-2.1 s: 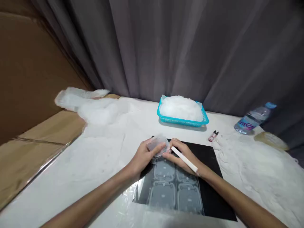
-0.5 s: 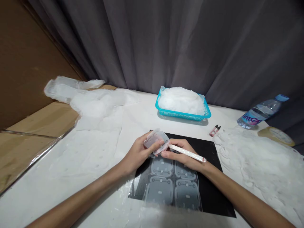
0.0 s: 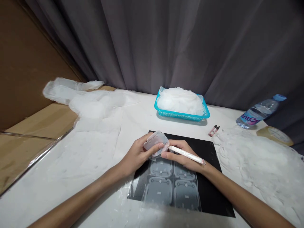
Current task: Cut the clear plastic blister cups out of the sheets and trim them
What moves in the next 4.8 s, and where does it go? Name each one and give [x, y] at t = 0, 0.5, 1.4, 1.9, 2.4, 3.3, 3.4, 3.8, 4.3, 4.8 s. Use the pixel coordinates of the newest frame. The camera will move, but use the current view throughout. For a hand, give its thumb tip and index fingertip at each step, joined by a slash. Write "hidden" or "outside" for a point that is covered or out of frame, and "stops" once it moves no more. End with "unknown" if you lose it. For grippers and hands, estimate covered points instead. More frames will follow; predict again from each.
white craft knife: [186, 155] [187, 152] [186, 154] [186, 155] [187, 163] [198, 149] [198, 146] [197, 147] [209, 150] [201, 156]
clear plastic blister cup: [156, 143] [155, 144] [154, 148] [127, 123] [159, 150] [163, 151] [162, 148] [161, 123] [181, 125] [178, 135]
left hand: [163, 144]/[159, 146] [164, 152]/[157, 151] [161, 149]/[154, 154] [139, 121]/[136, 126] [161, 146]/[160, 147] [162, 141]/[158, 144] [161, 139]/[158, 143] [164, 122]/[160, 120] [190, 126]/[175, 122] [181, 136]/[183, 136]
right hand: [162, 156]/[165, 157] [162, 156]/[167, 156] [162, 151]/[166, 154] [168, 147]/[169, 151] [168, 149]/[166, 148] [177, 139]/[178, 144] [180, 140]/[182, 144] [185, 133]/[184, 137] [199, 132]/[191, 131] [188, 139]/[187, 138]

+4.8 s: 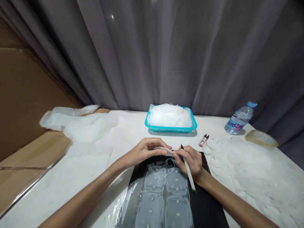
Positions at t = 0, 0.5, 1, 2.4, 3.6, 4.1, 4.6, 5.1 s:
white craft knife: [189, 170] [185, 167] [187, 168] [193, 155] [196, 171] [198, 160] [205, 178] [199, 180]
clear plastic blister sheet: [165, 197] [165, 197] [165, 197] [165, 195] [166, 196] [165, 182] [163, 194] [163, 194]
left hand: [167, 153]/[170, 152] [164, 144]/[166, 145] [165, 152]/[168, 151] [165, 182]/[163, 171] [157, 141]/[156, 141] [163, 149]/[159, 142] [180, 187]/[180, 164] [179, 185]/[180, 158]
right hand: [176, 154]/[174, 153] [174, 151]/[173, 152] [178, 151]/[174, 153] [180, 142]/[179, 148] [179, 159]/[182, 161] [184, 148]/[184, 146] [184, 173]/[184, 174] [182, 180]/[183, 183]

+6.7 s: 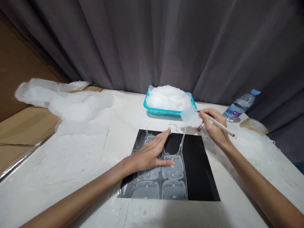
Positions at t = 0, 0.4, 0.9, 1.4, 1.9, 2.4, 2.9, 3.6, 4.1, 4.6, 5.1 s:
white craft knife: [218, 124] [202, 139] [190, 149] [191, 150] [185, 155] [182, 153] [182, 153] [183, 153] [191, 148] [184, 163] [182, 163]
clear plastic blister cup: [191, 117] [171, 140] [163, 134] [164, 134] [164, 140] [164, 146] [164, 143] [163, 145] [160, 150] [160, 151] [161, 152]
left hand: [174, 165]/[170, 129] [177, 146]/[173, 130] [171, 131]/[168, 136] [172, 134]/[169, 139] [173, 139]/[168, 140] [173, 138]/[169, 143] [171, 134]/[169, 138] [173, 147]/[170, 143] [169, 154]/[166, 148] [169, 153]/[168, 144] [170, 150]/[169, 145]
right hand: [201, 113]/[198, 116] [181, 137]/[175, 134] [175, 140]/[175, 136] [173, 140]/[173, 142] [176, 141]/[174, 144] [174, 142]/[174, 146] [175, 142]/[173, 143] [175, 142]/[174, 146] [185, 135]/[178, 134] [176, 149]/[173, 149] [176, 148]/[173, 146]

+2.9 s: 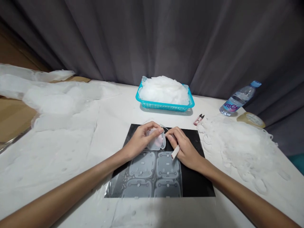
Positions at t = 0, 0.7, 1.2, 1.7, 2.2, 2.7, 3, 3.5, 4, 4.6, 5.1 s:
white craft knife: [176, 150] [177, 150] [185, 144] [177, 161] [175, 162] [181, 165] [183, 168] [186, 169] [184, 167] [183, 164] [184, 163]
clear plastic blister cup: [156, 139] [156, 142] [152, 147] [152, 148] [154, 149] [162, 150] [166, 152] [171, 152] [169, 157] [167, 157] [165, 154]
left hand: [164, 130]/[162, 134] [166, 144]/[163, 139] [161, 151]/[159, 145] [161, 150]/[162, 140] [162, 147]/[162, 141] [166, 143]/[161, 143] [167, 149]/[167, 146] [166, 148]/[165, 147] [169, 146]/[165, 151] [169, 143]/[167, 149] [168, 137]/[162, 144]
right hand: [169, 138]/[166, 139] [169, 138]/[168, 142] [179, 131]/[172, 129] [169, 145]/[166, 145] [170, 145]/[166, 143] [170, 152]/[169, 148] [173, 150]/[172, 146] [175, 150]/[173, 146] [176, 148]/[172, 145] [174, 148]/[174, 146] [176, 144]/[172, 141]

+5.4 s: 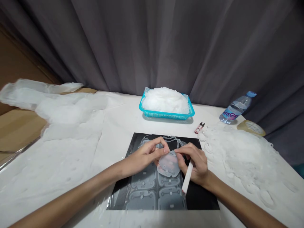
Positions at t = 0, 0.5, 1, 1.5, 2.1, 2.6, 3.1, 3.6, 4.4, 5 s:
white craft knife: [188, 175] [188, 169] [191, 170] [183, 164] [173, 157] stops
pink thread snips: [199, 128] [199, 128] [199, 128] [199, 128] [200, 128] [198, 124] [197, 128] [192, 124] [185, 149] [181, 153]
clear plastic blister cup: [169, 163] [174, 157] [172, 162] [170, 158] [165, 156] [163, 154] [160, 152] [158, 152] [155, 154] [158, 154]
left hand: [172, 149]/[167, 154] [176, 159]/[173, 161] [174, 159]/[177, 158] [169, 162]/[176, 158] [170, 161]/[175, 157] [167, 157]/[172, 155] [165, 155]/[168, 153] [163, 154]/[166, 153] [166, 154]/[166, 155] [165, 158]/[163, 162]
right hand: [180, 153]/[176, 152] [180, 150]/[180, 149] [183, 148]/[180, 148] [164, 165]/[169, 146] [195, 128]/[200, 126] [204, 128]/[205, 128] [201, 130]/[199, 130] [192, 129]/[188, 132] [183, 156]/[174, 157] [182, 161]/[166, 158]

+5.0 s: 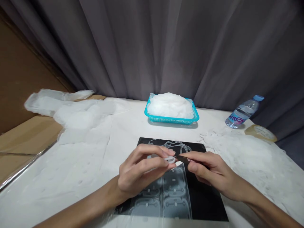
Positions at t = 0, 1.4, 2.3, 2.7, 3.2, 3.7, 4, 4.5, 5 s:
pink thread snips: [186, 160] [185, 161] [184, 161] [184, 160] [187, 139] [198, 131] [199, 129] [196, 130] [199, 132]
clear plastic blister cup: [164, 160] [165, 160] [166, 161] [166, 161] [161, 159] [162, 158] [163, 160] [165, 167] [165, 167]
left hand: [170, 164]/[169, 167] [171, 164]/[170, 168] [172, 165]/[170, 168] [173, 166]/[170, 168] [171, 160]/[170, 156] [169, 162]/[172, 157] [171, 163]/[171, 158] [175, 171]/[172, 166] [175, 173]/[169, 164]
right hand: [187, 167]/[172, 163] [186, 168]/[170, 160] [185, 169]/[171, 162] [187, 166]/[172, 160] [186, 141]/[180, 140] [198, 132]/[197, 131] [200, 133]/[200, 131] [199, 133]/[197, 129] [189, 146]/[187, 146]

